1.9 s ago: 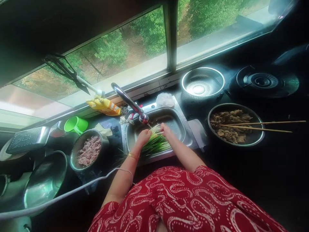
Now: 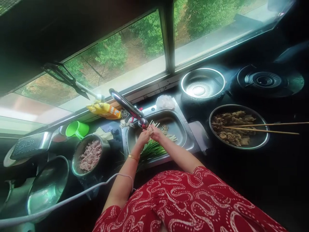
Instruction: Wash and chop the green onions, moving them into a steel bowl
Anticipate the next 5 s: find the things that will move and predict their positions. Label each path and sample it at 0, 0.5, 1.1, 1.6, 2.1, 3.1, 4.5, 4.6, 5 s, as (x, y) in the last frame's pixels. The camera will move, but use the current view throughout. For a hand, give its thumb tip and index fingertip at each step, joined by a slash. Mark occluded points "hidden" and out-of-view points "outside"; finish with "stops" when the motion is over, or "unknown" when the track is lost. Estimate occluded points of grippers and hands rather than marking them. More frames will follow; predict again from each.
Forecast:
bunch of green onions: (148, 131) (150, 133) (148, 134) (148, 135) (143, 135) (144, 135) (161, 115) (160, 116) (156, 122)
left hand: (151, 129)/(151, 135) (152, 131)/(151, 135) (150, 132)/(148, 137) (150, 134)/(148, 139) (145, 133)/(144, 138) (144, 133)/(144, 138) (154, 126)/(154, 132) (152, 129)/(151, 135) (155, 125)/(157, 121)
right hand: (151, 122)/(148, 125) (155, 125)/(153, 129) (162, 124)/(162, 126) (157, 128)/(160, 131) (152, 133)/(151, 134) (156, 132)/(154, 132) (167, 93)/(164, 101) (169, 92)/(166, 100) (155, 109)/(154, 114)

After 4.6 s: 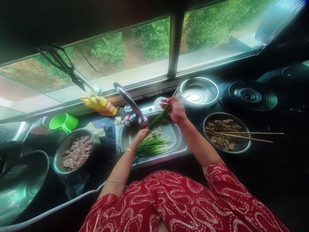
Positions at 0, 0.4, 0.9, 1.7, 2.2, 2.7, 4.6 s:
bunch of green onions: (159, 117) (155, 122) (157, 121) (156, 126) (160, 113) hidden (152, 135)
left hand: (149, 130)/(147, 136) (153, 125)/(155, 122) (152, 125)/(152, 128) (151, 128)/(153, 124) (148, 125)/(148, 127) (144, 132)/(144, 129) (147, 123)/(148, 121)
right hand: (173, 94)/(169, 101) (157, 109)/(154, 114) (164, 107)/(162, 112) (158, 114)/(157, 118) (170, 97)/(165, 101) unknown

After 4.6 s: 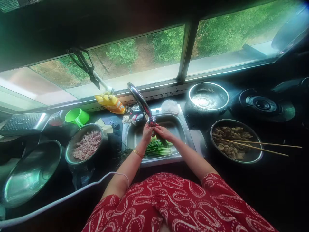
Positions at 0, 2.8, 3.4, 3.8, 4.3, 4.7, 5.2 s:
bunch of green onions: (158, 135) hidden hidden hidden outside outside hidden
bunch of green onions: (154, 149) (154, 149) (150, 147) (145, 134) (144, 132) (145, 133) (147, 133)
right hand: (152, 129)/(151, 131) (170, 142)/(168, 139) (166, 140)/(165, 140) (161, 127)/(162, 127) (158, 125)/(161, 127) (151, 131)/(153, 134) (162, 128)/(163, 131)

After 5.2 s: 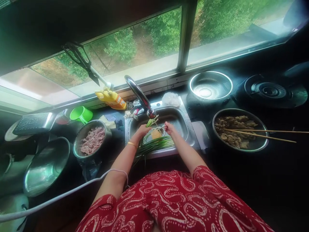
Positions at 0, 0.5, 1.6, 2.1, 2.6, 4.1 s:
right hand: (163, 121)/(165, 124) (156, 123)/(160, 126) (161, 121)/(164, 124) (157, 123)/(160, 124) (164, 119)/(164, 122) (162, 117)/(163, 119)

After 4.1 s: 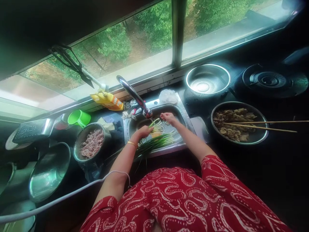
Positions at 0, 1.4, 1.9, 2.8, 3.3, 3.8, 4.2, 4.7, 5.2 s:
bunch of green onions: (148, 129) (139, 132) (141, 129) (148, 128) (150, 125) (149, 125) (149, 125) (152, 128) (162, 106)
left hand: (154, 128)/(150, 134) (143, 130)/(141, 136) (145, 126)/(145, 132) (154, 126)/(154, 129) (156, 125)/(155, 127) (155, 125)/(154, 125) (155, 124)/(154, 125) (155, 123)/(156, 125) (157, 116)/(160, 123)

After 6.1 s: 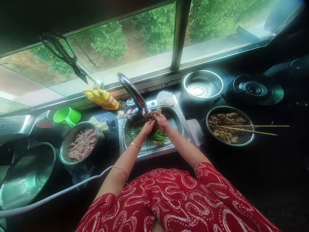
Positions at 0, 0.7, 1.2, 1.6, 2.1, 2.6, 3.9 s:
bunch of green onions: (154, 127) (152, 130) (168, 104) (152, 125) (152, 128) (149, 132) (152, 129)
left hand: (157, 119)/(159, 123) (154, 120)/(157, 124) (151, 125)/(150, 132) (150, 128)/(150, 117) (155, 129)/(153, 123) (154, 124)/(153, 128) (155, 119)/(155, 120)
right hand: (153, 112)/(152, 113) (153, 108)/(152, 116) (201, 59)/(186, 72) (154, 113)/(152, 116) (153, 115)/(152, 118) (167, 108)/(167, 110) (153, 118)/(153, 116)

